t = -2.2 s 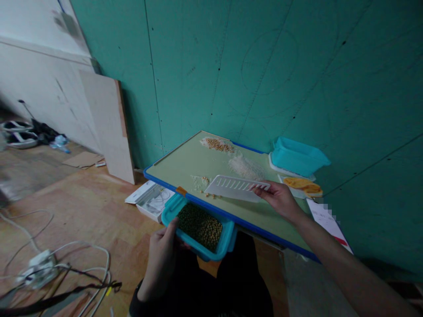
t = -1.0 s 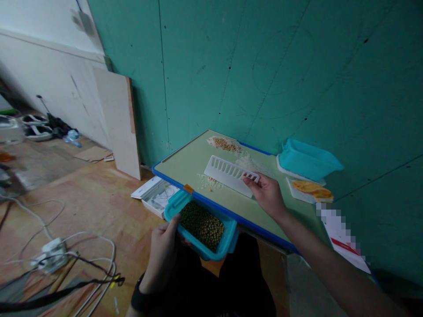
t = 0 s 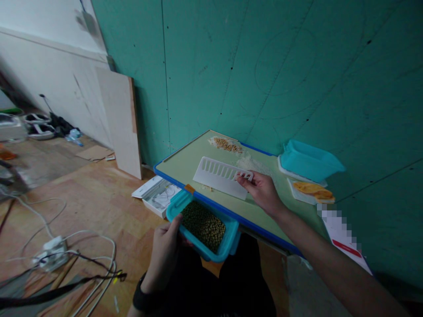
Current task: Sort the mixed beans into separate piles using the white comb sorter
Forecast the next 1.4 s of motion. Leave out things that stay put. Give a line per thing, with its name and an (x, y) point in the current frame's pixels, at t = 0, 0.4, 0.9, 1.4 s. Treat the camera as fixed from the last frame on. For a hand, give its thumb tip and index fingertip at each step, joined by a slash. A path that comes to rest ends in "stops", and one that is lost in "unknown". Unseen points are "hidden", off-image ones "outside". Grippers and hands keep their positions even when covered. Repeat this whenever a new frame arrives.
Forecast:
white slotted comb sorter: (222, 177) (221, 176) (214, 177) (212, 178)
right hand: (236, 178)/(234, 179) (235, 176)/(233, 177) (227, 176)/(227, 178) (226, 178)/(225, 180)

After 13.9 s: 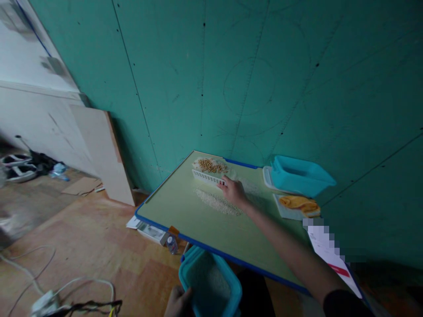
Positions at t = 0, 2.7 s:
white slotted comb sorter: (209, 180) (244, 195)
right hand: (219, 184)/(220, 184) (254, 199)/(258, 198)

